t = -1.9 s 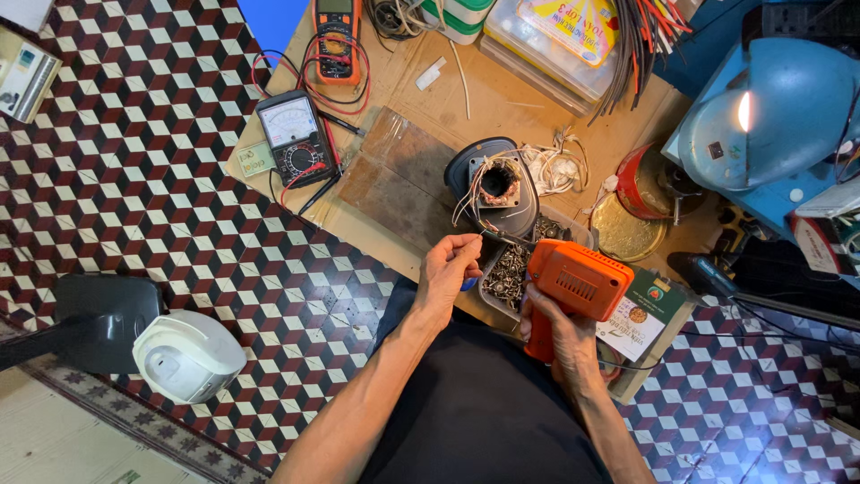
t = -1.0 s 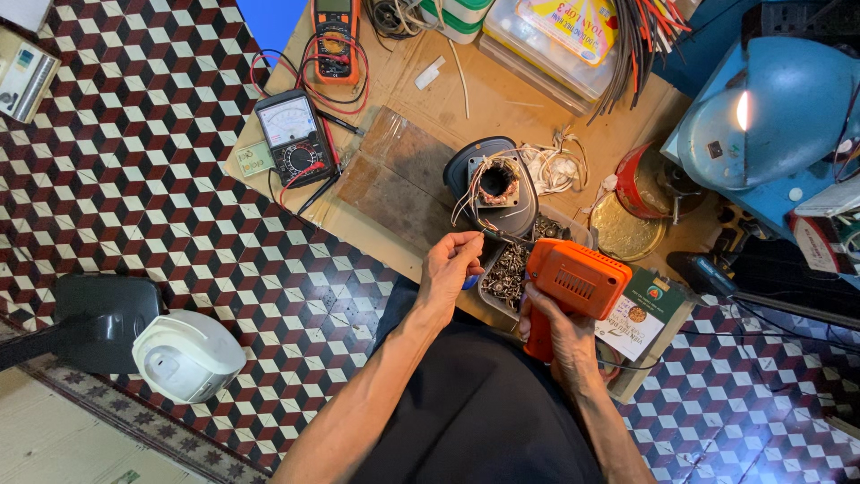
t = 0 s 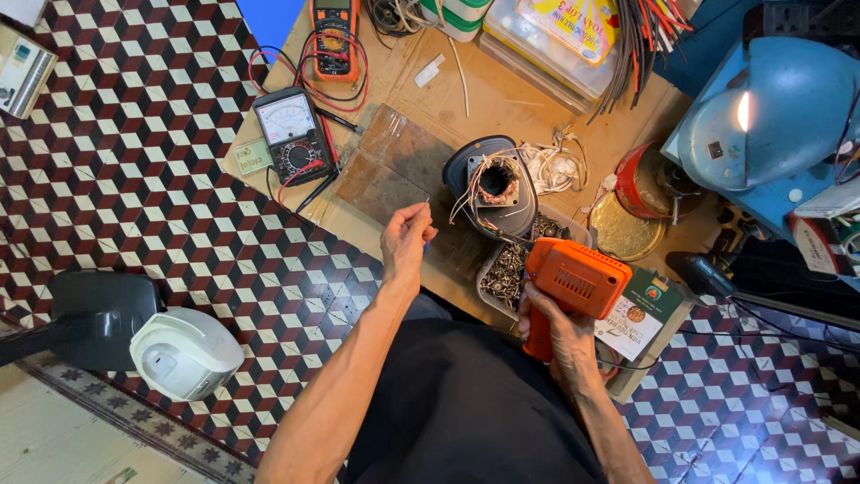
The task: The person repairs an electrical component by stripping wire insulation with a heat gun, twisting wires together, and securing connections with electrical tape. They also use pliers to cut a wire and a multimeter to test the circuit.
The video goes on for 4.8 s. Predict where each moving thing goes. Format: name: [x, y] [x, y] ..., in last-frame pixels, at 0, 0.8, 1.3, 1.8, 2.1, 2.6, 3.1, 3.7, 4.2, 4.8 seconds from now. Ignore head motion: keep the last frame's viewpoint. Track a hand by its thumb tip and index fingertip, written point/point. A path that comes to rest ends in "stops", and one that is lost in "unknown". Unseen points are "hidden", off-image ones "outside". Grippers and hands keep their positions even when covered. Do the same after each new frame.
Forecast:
orange soldering gun: [574, 284] [583, 305] [532, 330] [512, 324] [514, 320] [514, 315] stops
small blue-green solder spool: [425, 247] [408, 259] [397, 267] stops
beige cable with colored wire ends: [500, 235] [518, 244] [537, 249] [530, 254] [532, 253] [534, 252] stops
left hand: [426, 207]/[427, 207] [457, 226]/[458, 212] [472, 221]/[474, 213] [476, 213]/[472, 205] stops
right hand: [529, 290]/[530, 289] [535, 305]/[528, 306] [484, 313]/[475, 314] [464, 302]/[461, 303] [465, 298]/[461, 301] [464, 295]/[462, 298] [465, 292]/[463, 295] [463, 294]/[459, 297] [464, 294]/[460, 295] [460, 297]/[453, 298]

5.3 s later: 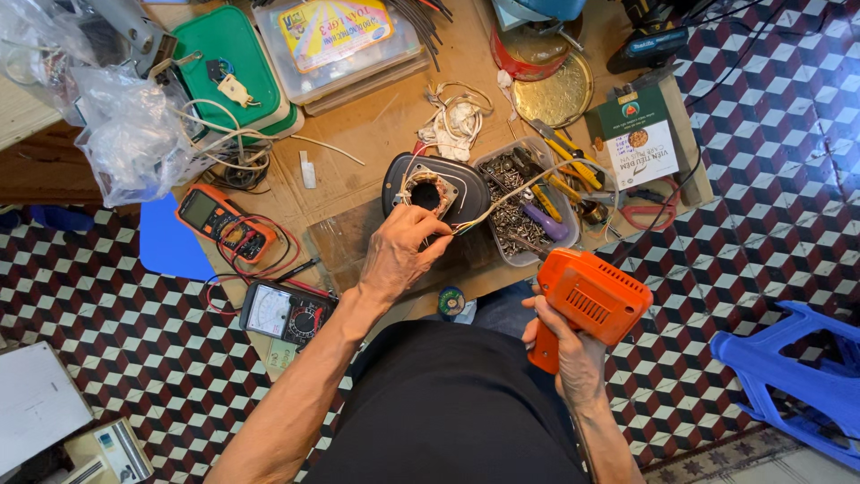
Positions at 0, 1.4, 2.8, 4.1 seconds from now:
orange soldering gun: [589, 300] [655, 154] [631, 154] [631, 154]
beige cable with colored wire ends: [515, 192] [499, 214] [484, 231] [468, 231]
left hand: [447, 240]/[444, 233] [405, 263]/[403, 256] [455, 252]/[456, 244] [451, 253]/[454, 245]
right hand: [542, 305]/[541, 290] [627, 160]/[615, 176] [478, 243]/[477, 236] [472, 231]/[470, 228]

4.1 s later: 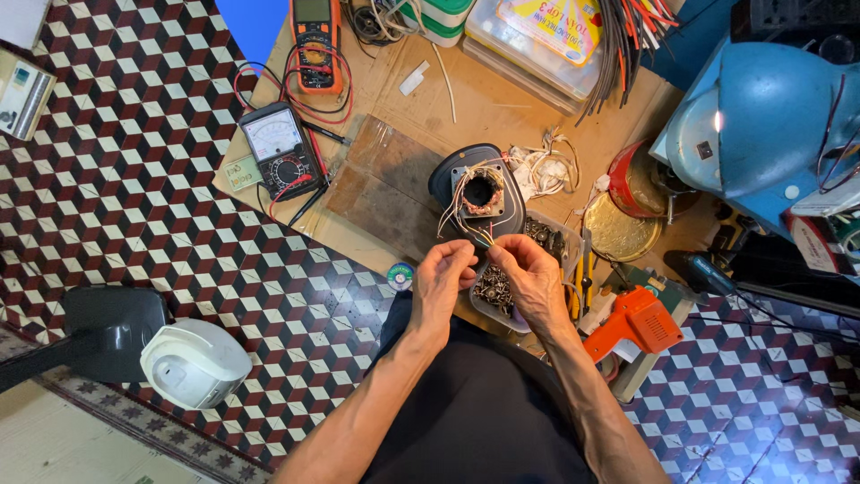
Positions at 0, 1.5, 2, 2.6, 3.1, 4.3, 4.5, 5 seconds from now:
left hand: [466, 249]/[468, 246] [474, 248]/[475, 247] [479, 246]/[478, 245] [478, 243]/[475, 242] [481, 247]/[482, 224] [470, 227]/[466, 223] [467, 227]/[472, 212] [460, 244]/[472, 237]

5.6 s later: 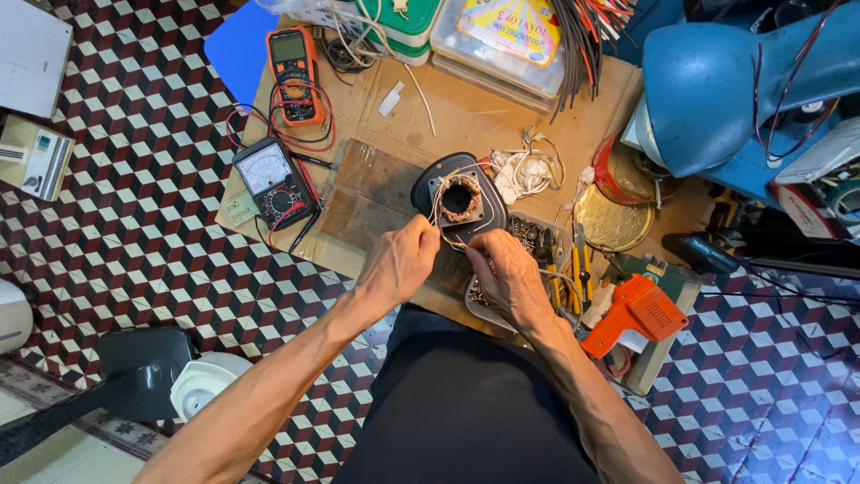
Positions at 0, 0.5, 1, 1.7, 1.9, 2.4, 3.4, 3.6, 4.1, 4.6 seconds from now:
beige cable with colored wire ends: [470, 249] [470, 249] [469, 250] [468, 251] [470, 251] [467, 252] [511, 260] [514, 263] stops
left hand: [433, 231]/[426, 236] [452, 252]/[450, 243] [446, 241]/[439, 230] [452, 249]/[450, 247] [451, 249]/[456, 261] [454, 256]/[453, 240] [450, 246]/[451, 258] [447, 246]/[449, 256] [448, 252]/[450, 260] [460, 251]/[450, 257]
right hand: [469, 257]/[475, 247] [469, 255]/[474, 247] [468, 256]/[473, 248] [468, 258]/[472, 250] [467, 258]/[470, 251] [468, 257]/[473, 249] [605, 319]/[623, 333] [589, 325]/[615, 339] [594, 279]/[599, 280] [587, 261]/[589, 266]

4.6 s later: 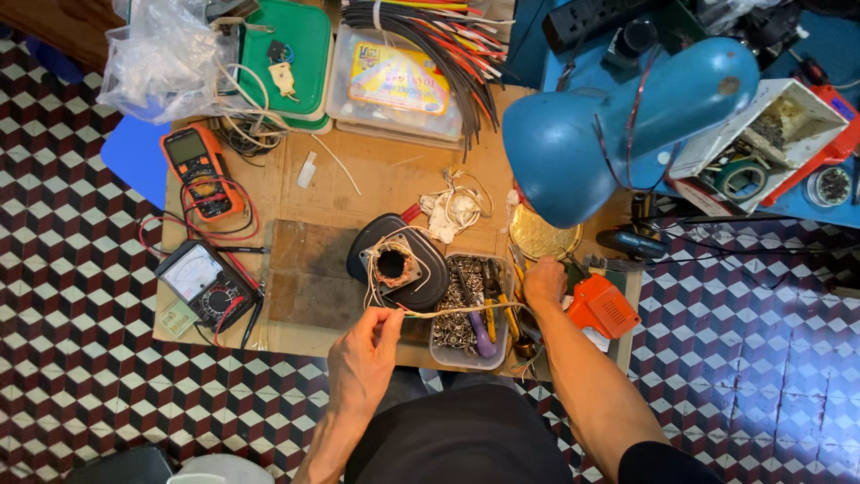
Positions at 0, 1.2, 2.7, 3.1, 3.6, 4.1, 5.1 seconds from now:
beige cable with colored wire ends: [460, 311] [435, 313] [402, 297] [405, 296] [405, 296] [409, 301] [412, 303]
left hand: [399, 314]/[393, 319] [356, 299]/[359, 292] [366, 282]/[378, 282] [365, 286]/[379, 284] [345, 285]/[369, 284] [371, 288]/[375, 283] [375, 278]/[376, 280]
right hand: [542, 263]/[546, 267] [452, 340]/[451, 324] [390, 298]/[397, 290] [394, 296]/[401, 291] [396, 297]/[404, 292] [394, 302]/[401, 295] [398, 306]/[405, 301]

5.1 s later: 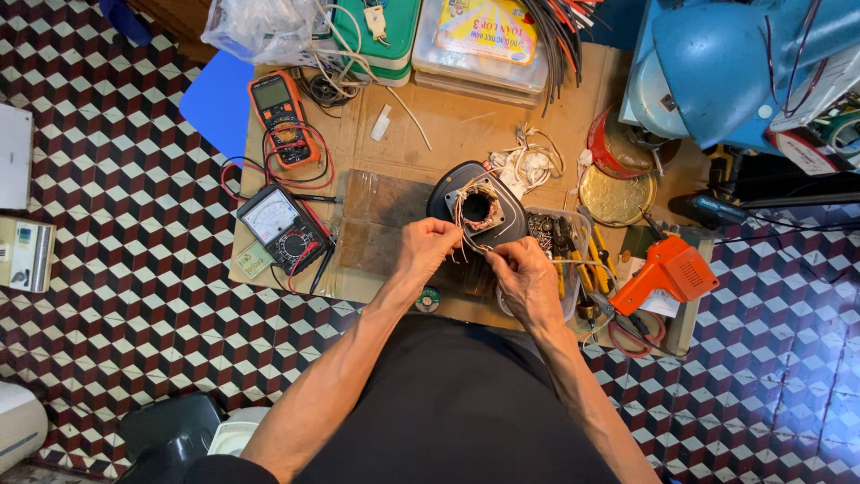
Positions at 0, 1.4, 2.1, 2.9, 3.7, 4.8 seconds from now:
left hand: [457, 233]/[456, 236] [463, 249]/[460, 243] [463, 247]/[460, 240] [465, 250]/[464, 248] [466, 242]/[468, 248] [472, 247]/[469, 244]
right hand: [490, 257]/[494, 253] [471, 257]/[476, 251] [482, 249]/[477, 252] [477, 247]/[475, 251] [475, 253]/[481, 250] [519, 242]/[510, 246]

